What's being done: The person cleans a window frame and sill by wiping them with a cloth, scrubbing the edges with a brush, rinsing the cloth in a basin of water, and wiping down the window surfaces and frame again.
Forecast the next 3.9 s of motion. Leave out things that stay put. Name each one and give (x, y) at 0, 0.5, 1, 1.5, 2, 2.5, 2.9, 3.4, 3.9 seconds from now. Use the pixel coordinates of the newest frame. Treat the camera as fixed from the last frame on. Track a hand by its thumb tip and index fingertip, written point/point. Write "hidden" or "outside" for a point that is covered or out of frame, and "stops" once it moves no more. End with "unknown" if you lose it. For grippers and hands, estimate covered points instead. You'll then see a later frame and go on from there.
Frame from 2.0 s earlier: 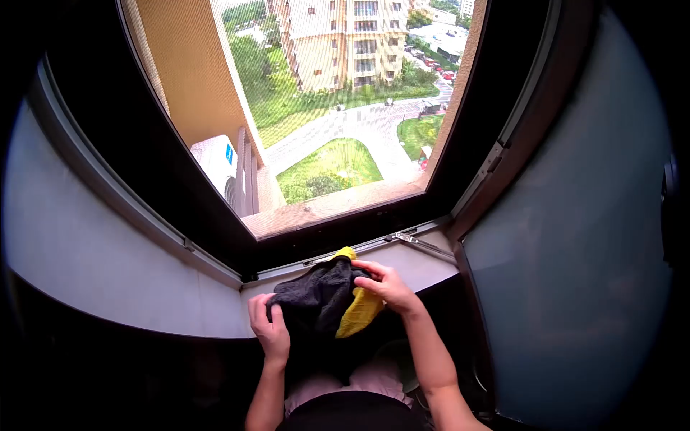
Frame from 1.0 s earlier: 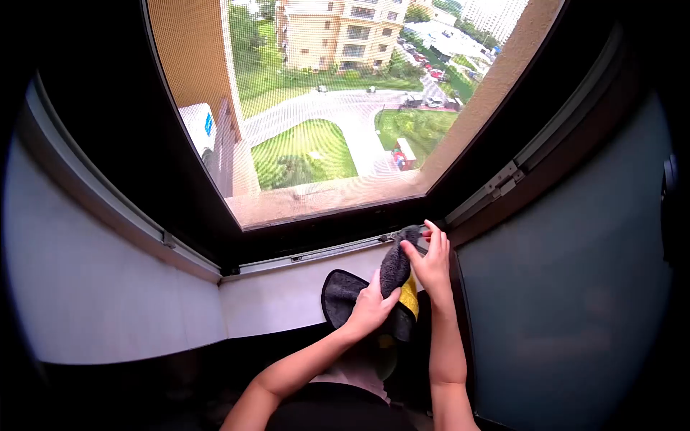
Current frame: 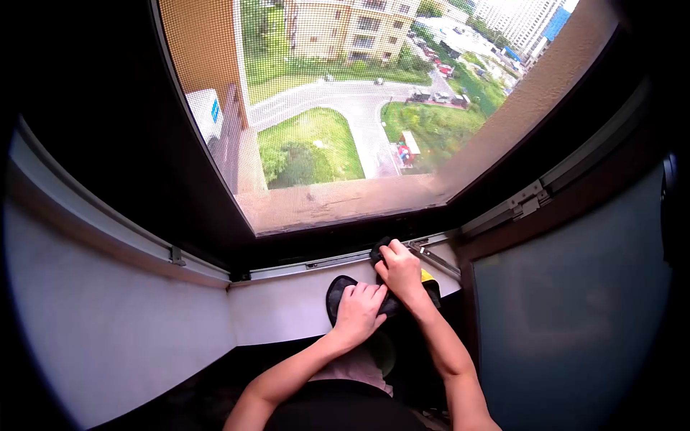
dark gray and yellow cloth: (384, 293) (354, 297) (352, 296) (333, 306) (340, 308) (310, 316) (322, 308) (323, 308) (305, 312)
left hand: (382, 317)/(385, 288) (350, 323)/(358, 293) (348, 325)/(354, 299) (334, 335)/(341, 309) (344, 338)/(347, 312) (312, 342)/(310, 317) (330, 327)/(328, 302) (326, 323)/(321, 300) (309, 325)/(301, 303)
right hand: (380, 261)/(384, 257) (363, 264)/(362, 250) (344, 272)/(347, 266) (339, 271)/(335, 254) (353, 280)/(354, 272) (319, 277)/(301, 263) (310, 277)/(304, 263) (308, 268)/(305, 262) (294, 286)/(282, 273)

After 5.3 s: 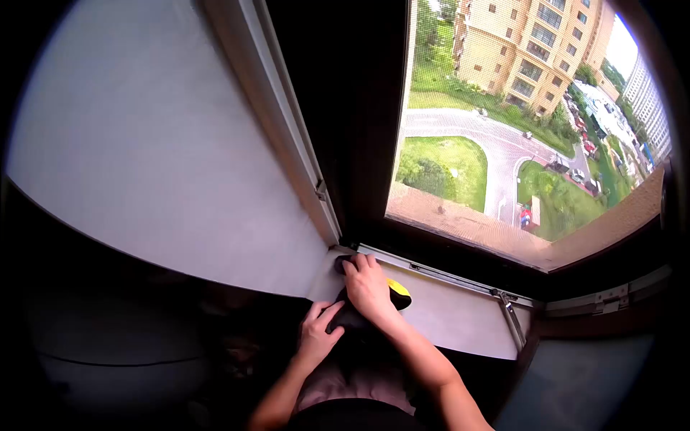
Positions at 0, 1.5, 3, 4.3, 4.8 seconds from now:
dark gray and yellow cloth: (354, 300) hidden (216, 28) (306, 228) (323, 247)

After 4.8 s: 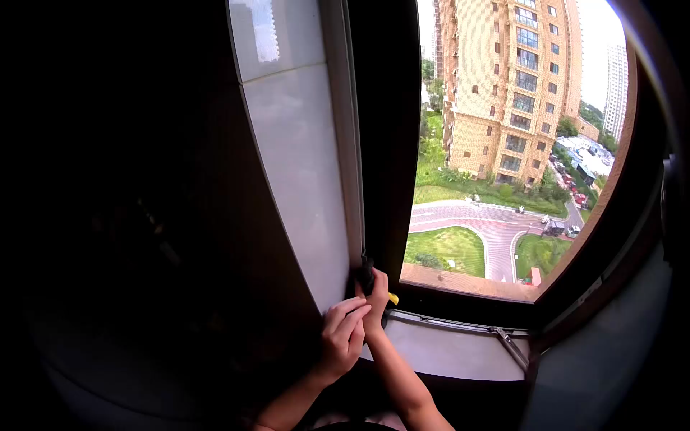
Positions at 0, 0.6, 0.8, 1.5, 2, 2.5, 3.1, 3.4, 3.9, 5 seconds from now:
dark gray and yellow cloth: (364, 289) (341, 251) (344, 277) (364, 318) (363, 317) (367, 323) (532, 342) (624, 232) hidden (646, 154)
left hand: (360, 319)/(367, 306) (358, 326)/(345, 294) (355, 329)/(349, 302) (354, 345)/(360, 339) (349, 343)/(356, 337) (370, 354)/(379, 346) (530, 329)/(539, 293) (632, 222)/(624, 176) unknown
right hand: (356, 281)/(369, 268) (346, 200)/(347, 170) (352, 246)/(351, 221) (373, 300)/(380, 284) (361, 276)/(369, 261) (368, 311)/(376, 307) (546, 349)/(558, 334) (635, 254)/(642, 236) unknown

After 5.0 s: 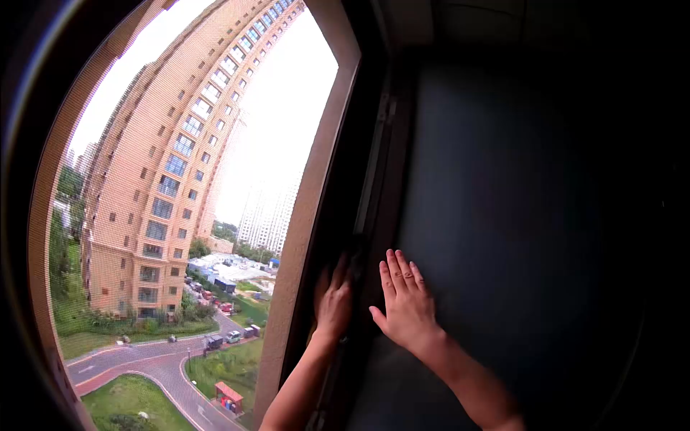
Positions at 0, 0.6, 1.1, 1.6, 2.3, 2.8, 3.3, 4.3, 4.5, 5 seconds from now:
dark gray and yellow cloth: (340, 278) (341, 228) (320, 334) (317, 329) (314, 352) (312, 385) (333, 310) (310, 412) outside (299, 409)
left hand: (347, 284)/(352, 260) (346, 229)/(351, 204) (324, 340)/(327, 320) (326, 327)/(322, 307) (319, 361)/(323, 340) (319, 393)/(319, 384) (337, 312)/(342, 287) (314, 418)/(314, 409) outside (328, 397)/(332, 386)
right hand: (370, 306)/(384, 264) (367, 310)/(378, 276) (355, 392)/(356, 371) (353, 420)/(347, 407) (351, 424)/(348, 406) (345, 425)/(346, 401) outside/(348, 405) outside/(360, 421) outside/(361, 428) outside/(356, 422)

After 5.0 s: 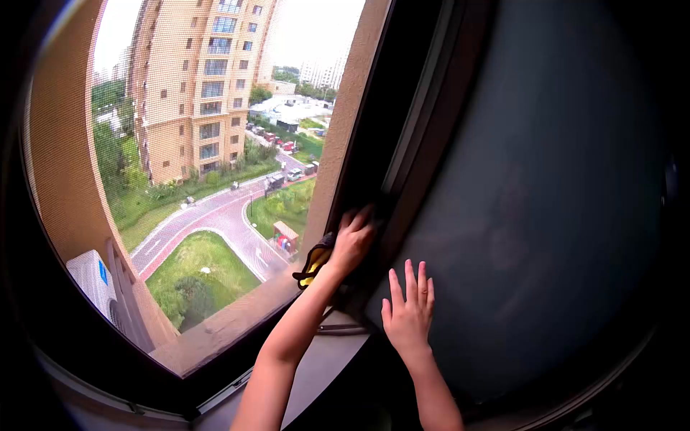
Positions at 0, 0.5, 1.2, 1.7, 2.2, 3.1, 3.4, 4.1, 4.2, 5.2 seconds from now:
dark gray and yellow cloth: (336, 246) (334, 294) (332, 273) (329, 293) (340, 282) (340, 288) (336, 298) (330, 302) (329, 303) (351, 356)
left hand: (370, 234)/(377, 221) (348, 293)/(348, 290) (355, 271)/(364, 258) (343, 299)/(342, 297) (353, 278)/(363, 265) (354, 284)/(363, 271) (343, 300)/(353, 293) (338, 303)/(335, 303) (338, 304)/(336, 301) (300, 349)/(298, 343)
right hand: (386, 302)/(392, 272) (388, 303)/(393, 279) (388, 310)/(392, 289) (386, 305)/(389, 287) (389, 305)/(390, 288) (388, 307)/(389, 290) (382, 300)/(384, 284) (410, 339)/(416, 311) (415, 345)/(420, 317) (364, 367)/(360, 346)

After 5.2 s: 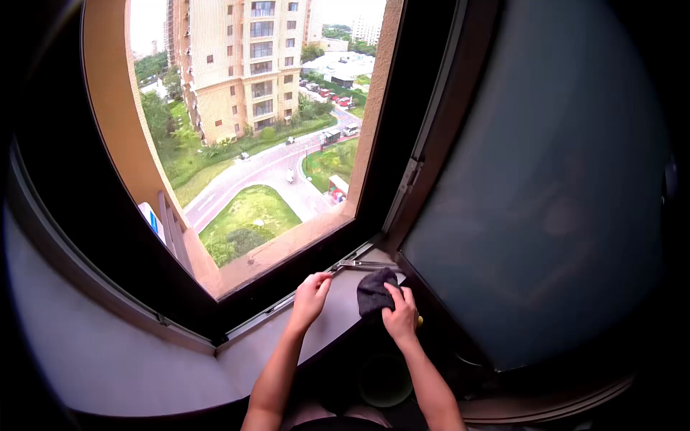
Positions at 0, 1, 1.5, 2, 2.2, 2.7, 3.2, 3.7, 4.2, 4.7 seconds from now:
dark gray and yellow cloth: (377, 293) (353, 282) (410, 345) (502, 414) (509, 414) (461, 430) outside (422, 418) (431, 325) (385, 290)
frosted glass window sash: (544, 172) (544, 172) (544, 172) (538, 191) (538, 182) (562, 220) (506, 220) (334, 180) (271, 139) (259, 147)
left hand: (330, 280)/(329, 274) (323, 309)/(317, 298) (402, 346)/(402, 335) (525, 373)/(523, 365) (527, 367)/(530, 355) (477, 430)/(491, 419) outside outside (354, 381)/(356, 370) (374, 333)/(375, 324)
right hand: (389, 306)/(388, 283) (341, 296)/(336, 281) (423, 337)/(427, 327) (512, 412)/(513, 405) (520, 411)/(520, 405) (471, 422)/(482, 413) outside (448, 401)/(447, 392) (453, 301)/(452, 287) (368, 293)/(365, 288)

